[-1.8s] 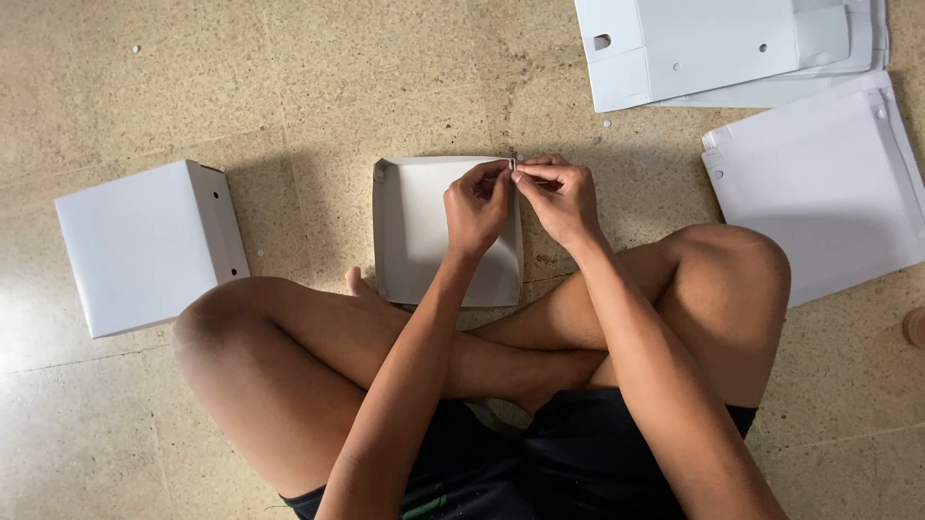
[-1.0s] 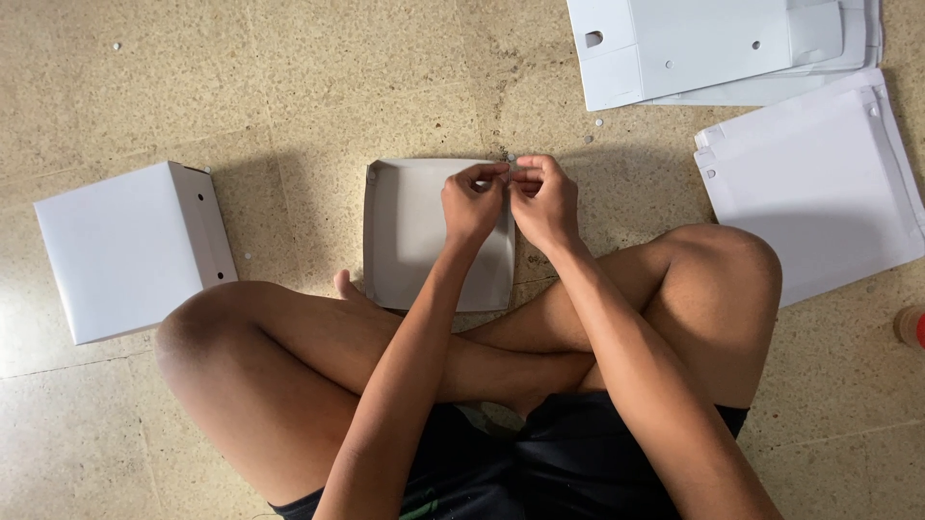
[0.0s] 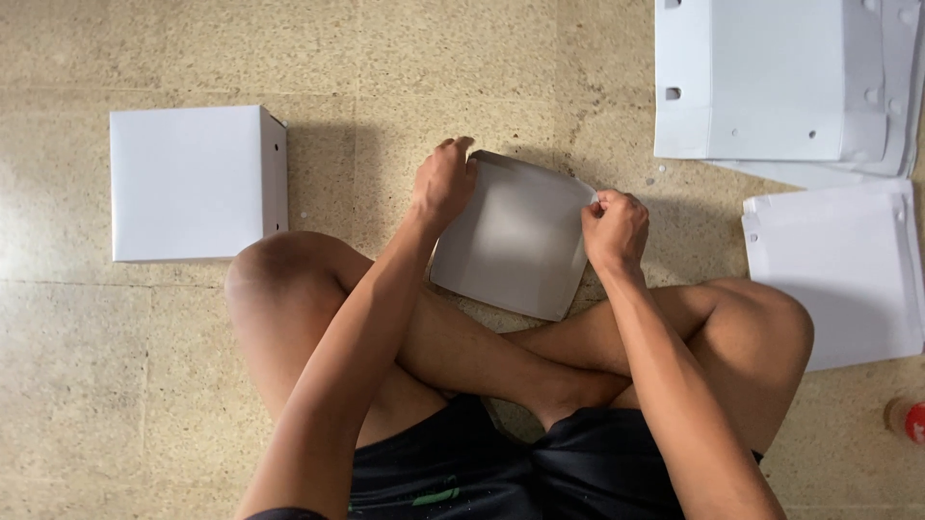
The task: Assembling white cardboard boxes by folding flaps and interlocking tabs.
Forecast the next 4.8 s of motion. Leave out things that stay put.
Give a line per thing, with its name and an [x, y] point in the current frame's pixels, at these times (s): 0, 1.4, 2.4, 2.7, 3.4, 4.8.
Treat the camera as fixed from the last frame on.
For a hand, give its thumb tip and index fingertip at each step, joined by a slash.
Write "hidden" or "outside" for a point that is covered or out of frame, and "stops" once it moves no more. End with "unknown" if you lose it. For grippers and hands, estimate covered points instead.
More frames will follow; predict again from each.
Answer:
shallow cardboard box lid: [513, 235] [526, 235] [549, 177] [543, 174] [372, 113] [362, 146]
foldable cardboard box with holes: [773, 58] [773, 58] [773, 58] [773, 58] [773, 58] [758, 81]
left hand: [470, 165]/[470, 145] [461, 195]/[456, 176] [475, 235]/[465, 210] [470, 232]/[461, 210] [413, 183]/[405, 172] [690, 184]/[717, 143]
right hand: [597, 210]/[596, 199] [590, 198]/[592, 168] [586, 257]/[600, 222] [588, 252]/[595, 220] [435, 192]/[428, 191] [775, 190]/[792, 148]

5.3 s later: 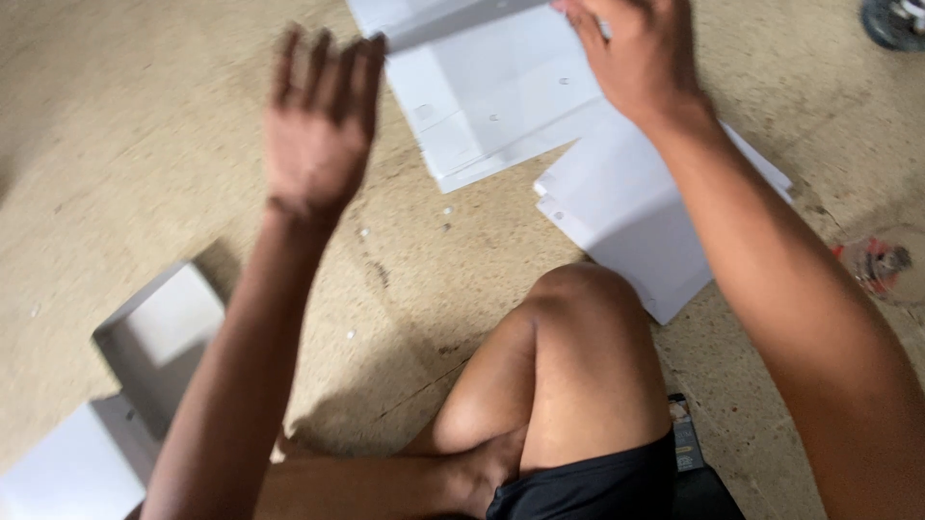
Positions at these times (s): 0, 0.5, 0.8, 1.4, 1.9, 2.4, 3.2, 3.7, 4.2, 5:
foldable cardboard box with holes: [408, 124] [317, 243] [383, 252] [334, 265] [334, 269] [321, 268] [331, 269] [341, 258] [313, 257] [334, 262]
left hand: [365, 76]/[374, 36] [290, 367]/[234, 334] [370, 345]/[330, 308] [317, 330]/[254, 304] [311, 335]/[278, 301] [310, 344]/[265, 305] [312, 352]/[263, 307] [421, 347]/[386, 282] [372, 311]/[364, 319] [349, 348]/[353, 328]

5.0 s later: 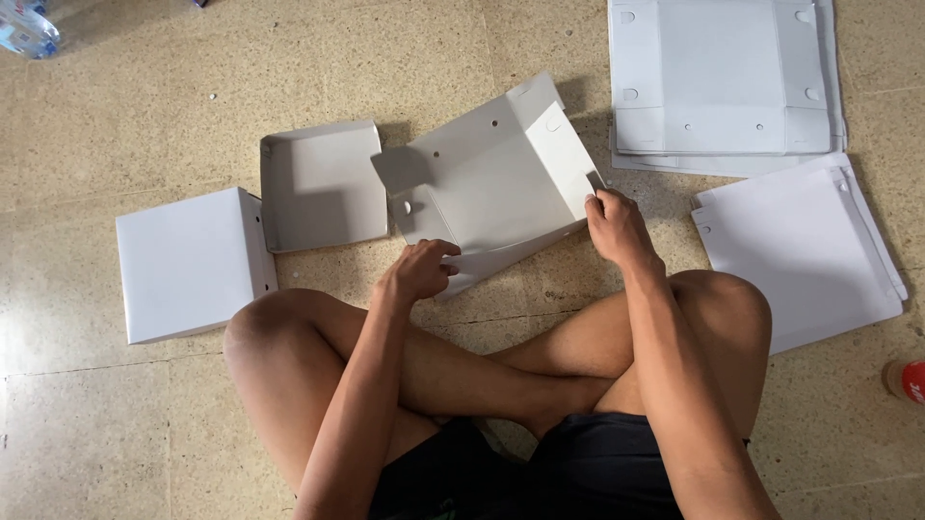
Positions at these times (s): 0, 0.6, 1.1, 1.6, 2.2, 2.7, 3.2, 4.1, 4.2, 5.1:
foldable cardboard box with holes: [491, 191] [499, 192] [506, 180] [502, 220] [469, 238] [461, 227] [456, 219] [449, 200] [447, 197] [449, 205]
left hand: [453, 270]/[458, 257] [451, 273]/[478, 260] [441, 237]/[425, 198] [486, 278]/[461, 225] [552, 282]/[543, 264] [544, 293]/[522, 249] [544, 287]/[525, 249] [526, 274]/[519, 254] [527, 275]/[518, 252] [522, 269]/[519, 247]
right hand: [587, 204]/[592, 222] [601, 216]/[604, 218] [548, 253]/[548, 254] [548, 304]/[557, 306] [553, 301]/[550, 234] [546, 279]/[557, 246] [544, 265]/[542, 255] [531, 261]/[531, 240] [529, 260]/[530, 242] [533, 261]/[534, 250]

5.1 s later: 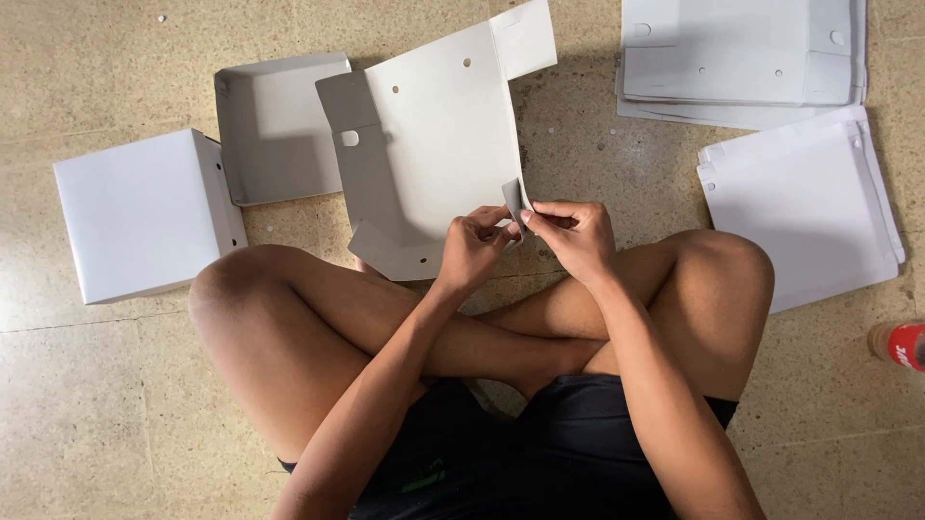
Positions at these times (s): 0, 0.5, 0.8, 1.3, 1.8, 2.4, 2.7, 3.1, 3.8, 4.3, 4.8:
foldable cardboard box with holes: [435, 155] [436, 159] [430, 160] [435, 170] [472, 163] [470, 171] [463, 179] [438, 188] [436, 204] stops
left hand: [515, 227]/[512, 203] [518, 229]/[510, 206] [503, 222]/[501, 203] [498, 228]/[508, 207] [505, 264]/[512, 247] [524, 255]/[544, 201] [517, 263]/[546, 229] [520, 232]/[508, 189] [523, 209]/[529, 197] [521, 213]/[527, 195] [521, 198]/[532, 186]
right hand: [528, 219]/[529, 206] [523, 224]/[525, 201] [516, 234]/[507, 214] [517, 235]/[521, 215] [552, 224]/[561, 232] [586, 180]/[586, 186] [559, 175]/[579, 157] [545, 205]/[531, 185] [545, 208]/[552, 196] [546, 202]/[555, 191] [540, 201]/[548, 186]

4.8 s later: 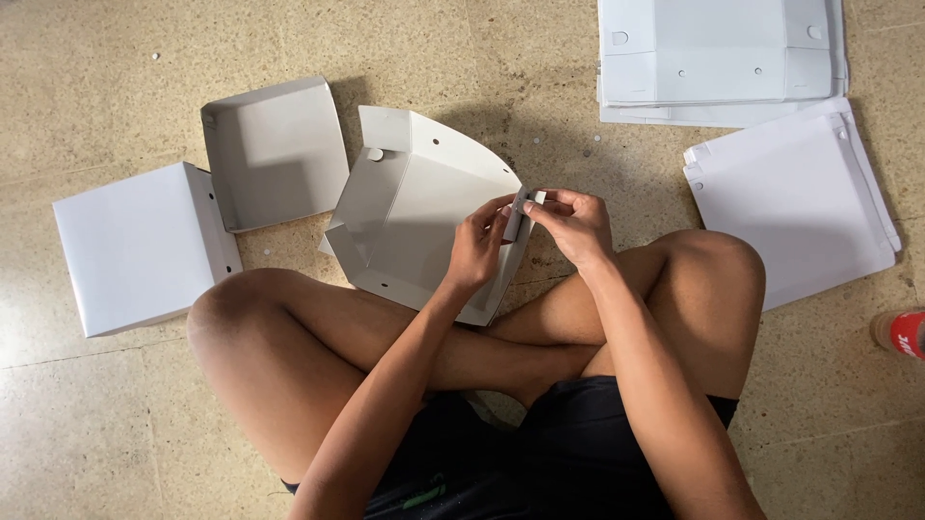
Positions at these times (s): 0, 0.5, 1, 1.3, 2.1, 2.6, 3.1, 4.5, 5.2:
foldable cardboard box with holes: [426, 217] [430, 224] [428, 215] [437, 218] [442, 219] [451, 216] [443, 221] [479, 199] [462, 205]
left hand: [505, 206]/[517, 193] [523, 217]/[521, 206] [526, 208]/[527, 196] [521, 206]/[527, 199] [531, 196]/[527, 184] [539, 225]/[541, 208] [528, 204]/[531, 205] [472, 245]/[463, 203] [501, 207]/[437, 127]
right hand: [526, 207]/[534, 191] [525, 212]/[535, 198] [527, 202]/[540, 186] [527, 203]/[545, 190] [535, 191]/[526, 193] [543, 188]/[552, 182] [539, 203]/[537, 190] [562, 198]/[577, 171] [564, 198]/[563, 195]

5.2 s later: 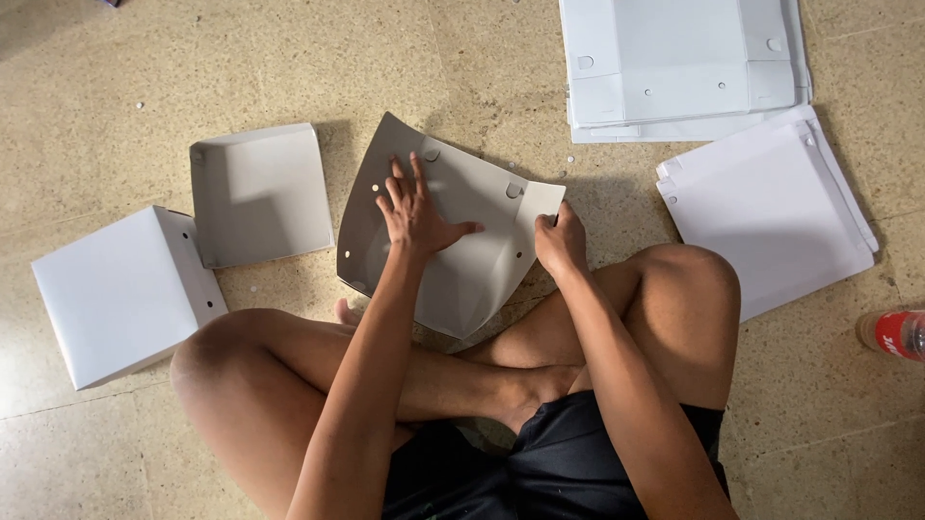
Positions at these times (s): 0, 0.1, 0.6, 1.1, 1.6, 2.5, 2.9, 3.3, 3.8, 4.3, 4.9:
foldable cardboard box with holes: [444, 231] [443, 233] [428, 234] [440, 181] [420, 181] [409, 186] [409, 184] [404, 183] [402, 187] [396, 187] [383, 193]
left hand: [482, 231]/[415, 157] [481, 230]/[411, 162] [474, 250]/[446, 166] [498, 275]/[472, 229] [480, 247]/[464, 229] [473, 246]/[474, 238] [471, 253]/[475, 238] [474, 252]/[475, 239] [470, 247]/[471, 229] [468, 248]/[469, 231] [470, 236]/[463, 226]
right hand: [543, 219]/[543, 215] [540, 219]/[538, 216] [497, 236]/[500, 233] [496, 217]/[496, 228] [495, 237]/[514, 202] [481, 243]/[488, 221] [480, 242]/[490, 220] [483, 244]/[489, 220] [484, 237]/[487, 218] [482, 237]/[486, 214] [475, 237]/[470, 226]

